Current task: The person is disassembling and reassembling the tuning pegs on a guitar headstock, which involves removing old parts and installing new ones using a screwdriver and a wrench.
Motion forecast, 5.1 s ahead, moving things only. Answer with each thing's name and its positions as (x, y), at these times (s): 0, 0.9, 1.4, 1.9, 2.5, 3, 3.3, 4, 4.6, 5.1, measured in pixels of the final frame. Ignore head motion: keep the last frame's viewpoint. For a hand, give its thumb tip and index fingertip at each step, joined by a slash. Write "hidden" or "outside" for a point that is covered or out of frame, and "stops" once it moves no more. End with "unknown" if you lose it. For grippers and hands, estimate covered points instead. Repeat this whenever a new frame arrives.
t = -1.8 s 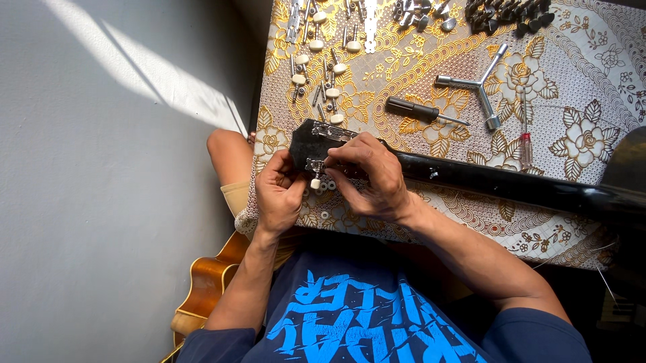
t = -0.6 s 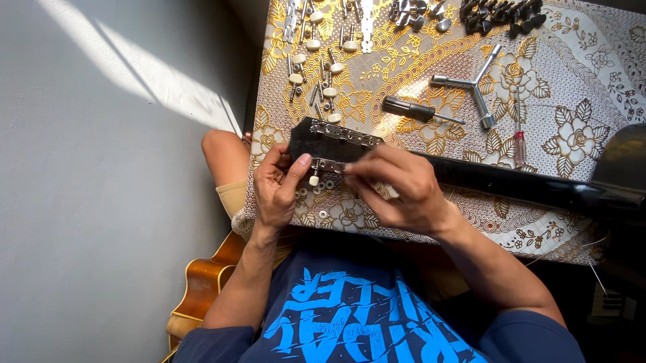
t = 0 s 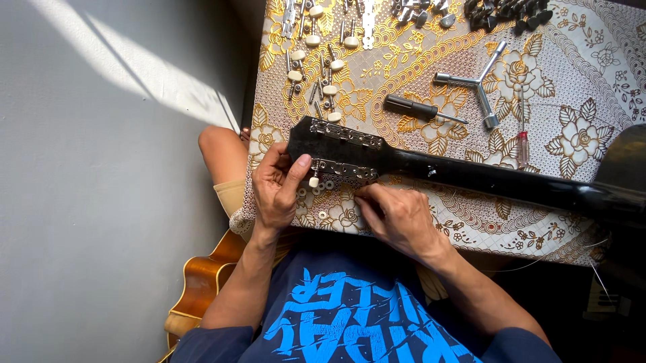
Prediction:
black-handled screwdriver: (418, 109) (418, 109) (418, 109) (413, 107) (409, 149) (379, 176) (378, 176) hidden hidden hidden
black guitar: (485, 178) (483, 182) (484, 183) (518, 189) (521, 187) (485, 178) (484, 178) (487, 183) (517, 194) (532, 194)
right hand: (360, 199)/(358, 199) (325, 165)/(319, 166) (325, 168)/(319, 162) (416, 117)/(416, 108) (400, 154)/(439, 112) (380, 186)/(414, 165) (376, 184)/(406, 165) (351, 187)/(322, 171) (333, 175)/(327, 165) (341, 181)/(322, 180)

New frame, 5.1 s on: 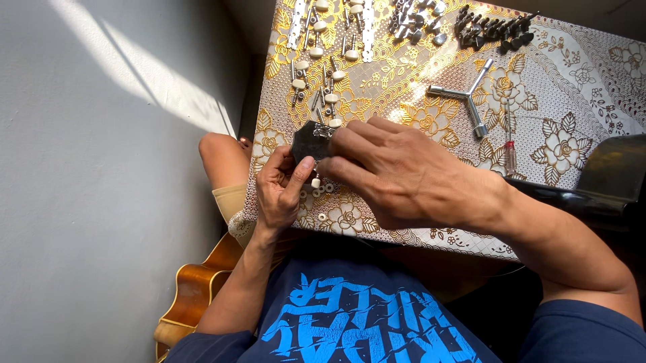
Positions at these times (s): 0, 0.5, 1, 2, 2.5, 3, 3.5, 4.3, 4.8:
black guitar: (525, 192) (534, 195) (527, 192) (516, 191) (525, 193) (524, 193) (533, 188) (603, 190) (502, 188)
right hand: (350, 173)/(332, 172) (320, 166)/(337, 148) (335, 176)/(327, 161) (321, 181)/(328, 156) (327, 183)/(324, 150) (337, 187)/(343, 185) (356, 180)/(361, 177) (329, 191)/(316, 175) (326, 219)/(384, 187)

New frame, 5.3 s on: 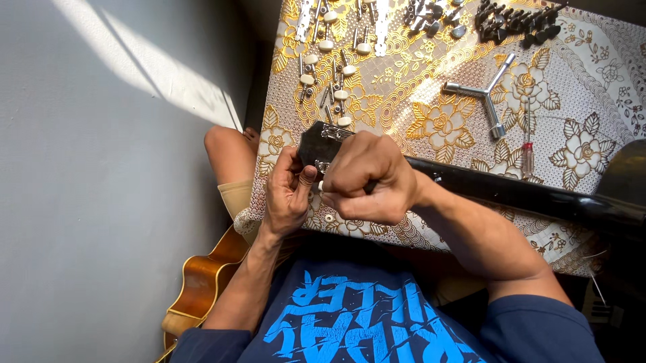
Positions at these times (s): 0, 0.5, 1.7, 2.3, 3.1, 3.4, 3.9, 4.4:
black-handled screwdriver: (369, 186) (377, 184) (382, 183) (440, 183) (431, 126) (424, 129) (431, 134) (441, 137)
tuning peg with cream button: (306, 82) (306, 82) (306, 82) (306, 82) (306, 82) (306, 82) (306, 84) (300, 109)
black guitar: (490, 188) (473, 184) (473, 183) (522, 219) (551, 231) (552, 220) stops
left hand: (308, 166)/(313, 163) (313, 165)/(314, 161) (313, 167)/(314, 163) (314, 166)/(315, 165) (320, 164)/(325, 163) (292, 150)/(306, 147) (310, 104)/(294, 95) (293, 124)/(288, 119)
right hand: (318, 200)/(377, 200) (318, 176)/(378, 198) (320, 192)/(381, 195) (391, 201)/(429, 223) (416, 125)/(417, 113) (410, 133)/(413, 118) (418, 125)/(421, 119) (436, 119)/(433, 117)

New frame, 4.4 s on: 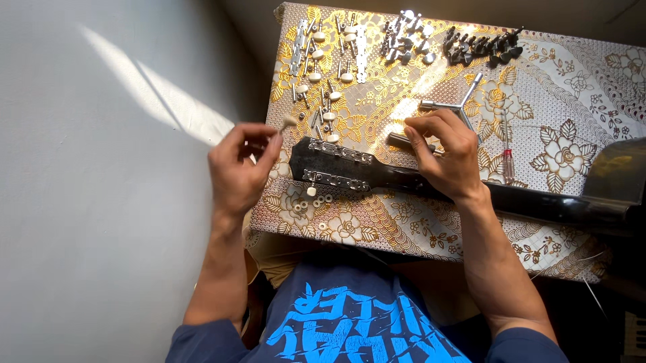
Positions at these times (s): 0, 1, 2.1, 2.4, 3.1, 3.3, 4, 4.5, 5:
tuning peg with cream button: (287, 124) (340, 189) stops
left hand: (279, 135)/(275, 132) (335, 183)/(332, 162) (327, 181)/(339, 170) (326, 181)/(338, 170) (327, 188)/(338, 170) (324, 183)/(338, 170) (328, 179)/(339, 169) (327, 180)/(338, 167) (342, 195)/(341, 168)
right hand: (407, 128)/(404, 126) (339, 197)/(342, 177) (336, 197)/(343, 172) (333, 198)/(339, 174) (332, 195)/(340, 173) (334, 195)/(338, 175) (335, 196)/(338, 181) (338, 194)/(340, 181) (353, 184)/(345, 174)

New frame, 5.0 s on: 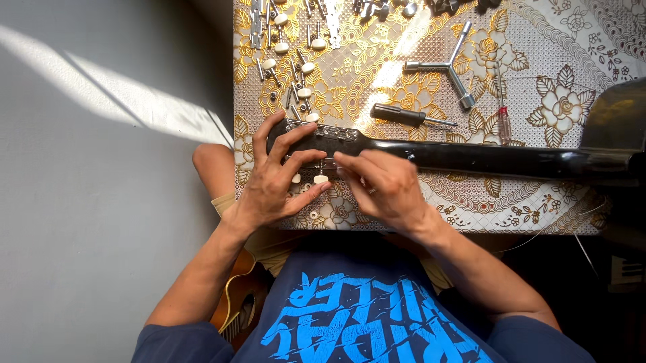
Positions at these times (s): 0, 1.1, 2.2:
left hand: (330, 182)/(325, 152) (324, 175)/(290, 111) (322, 173)/(297, 115)
right hand: (341, 168)/(330, 158) (322, 160)/(304, 120) (323, 161)/(306, 125)

